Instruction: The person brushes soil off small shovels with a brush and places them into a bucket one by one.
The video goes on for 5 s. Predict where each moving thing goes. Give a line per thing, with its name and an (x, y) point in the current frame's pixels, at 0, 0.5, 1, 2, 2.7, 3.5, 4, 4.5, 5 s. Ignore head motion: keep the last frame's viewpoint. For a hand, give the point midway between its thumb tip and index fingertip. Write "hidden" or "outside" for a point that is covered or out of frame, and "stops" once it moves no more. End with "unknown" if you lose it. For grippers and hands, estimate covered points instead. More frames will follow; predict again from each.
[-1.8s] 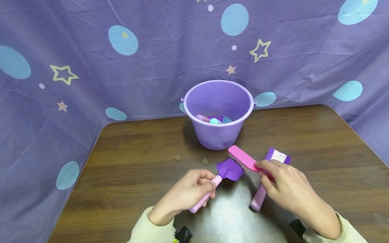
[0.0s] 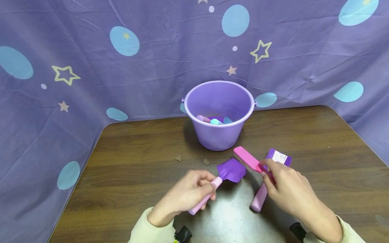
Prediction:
pink scrub brush: (255, 165) (242, 171) (244, 169) (257, 164) (263, 159) (269, 156) stops
purple shovel with pink handle: (218, 181) (217, 180) (216, 179) (217, 179) (215, 177) (210, 172) (205, 165) (207, 134) (220, 113)
left hand: (213, 187) (212, 186) (211, 186) (212, 186) (210, 181) (204, 174) (198, 166) (200, 135) (210, 117)
right hand: (257, 170) (249, 179) (250, 178) (260, 171) (267, 167) (272, 164) stops

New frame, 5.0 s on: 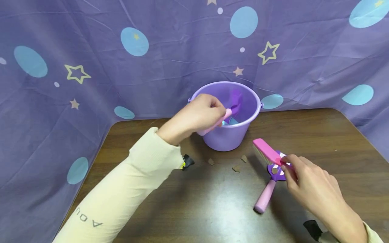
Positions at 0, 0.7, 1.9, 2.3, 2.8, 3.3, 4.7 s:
pink scrub brush: (274, 157) (275, 156) (279, 154) (285, 151) (293, 149) (300, 146) (298, 148)
purple shovel with pink handle: (227, 113) (227, 122) hidden hidden (230, 118) stops
left hand: (217, 117) (227, 114) (233, 114) (238, 116) (245, 156) (258, 184) (263, 191)
right hand: (279, 165) (278, 165) (283, 163) (289, 160) (295, 158) (303, 156) (300, 157)

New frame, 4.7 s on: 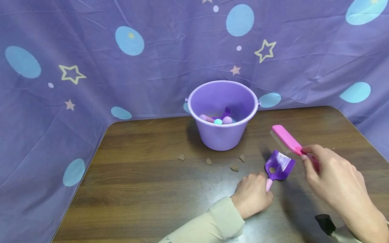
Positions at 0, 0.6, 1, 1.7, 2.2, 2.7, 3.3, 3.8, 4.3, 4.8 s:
pink scrub brush: (295, 146) (290, 148) (289, 149) (273, 153) (262, 159) (249, 166) (241, 176) (253, 165) (263, 156) (239, 174)
purple shovel with pink handle: (269, 182) (263, 187) (258, 189) (241, 184) (227, 178) (217, 175) (216, 176) (216, 177) (214, 176) (217, 177)
left hand: (261, 190) (257, 194) (249, 196) (234, 191) (221, 184) (208, 181) stops
right hand: (297, 155) (292, 156) (290, 157) (278, 161) (267, 168) (254, 177) (246, 185) (257, 174) (265, 165) (245, 183)

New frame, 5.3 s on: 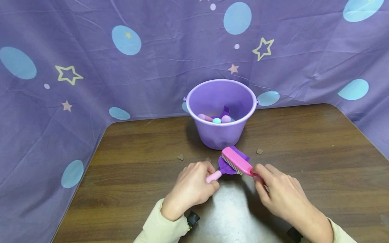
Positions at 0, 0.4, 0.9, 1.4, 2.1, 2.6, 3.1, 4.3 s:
pink scrub brush: (245, 166) (251, 160) (248, 163) (243, 170) (263, 156) (271, 150) (272, 148) (252, 161)
purple shovel with pink handle: (217, 175) (217, 176) (215, 173) (216, 174) (219, 176) (226, 180) (230, 177) (226, 173)
left hand: (209, 181) (209, 182) (207, 178) (208, 179) (210, 181) (218, 184) (227, 183) (221, 178)
right hand: (251, 179) (259, 173) (253, 173) (250, 179) (267, 166) (274, 159) (276, 158) (256, 172)

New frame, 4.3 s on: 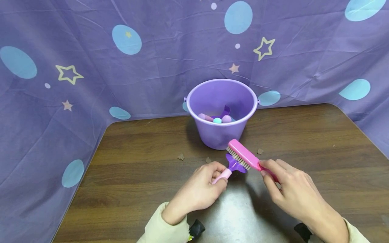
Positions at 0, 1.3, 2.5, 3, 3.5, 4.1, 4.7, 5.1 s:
pink scrub brush: (252, 161) (250, 166) (250, 163) (252, 162) (260, 157) (270, 154) (294, 160) (299, 158)
purple shovel with pink handle: (227, 173) (226, 174) (225, 174) (224, 174) (224, 174) (225, 173) (217, 166) (211, 138)
left hand: (222, 178) (220, 180) (219, 179) (218, 180) (218, 179) (221, 176) (213, 169) (208, 141)
right hand: (257, 172) (255, 175) (255, 172) (256, 173) (262, 167) (277, 167) (297, 170) (303, 169)

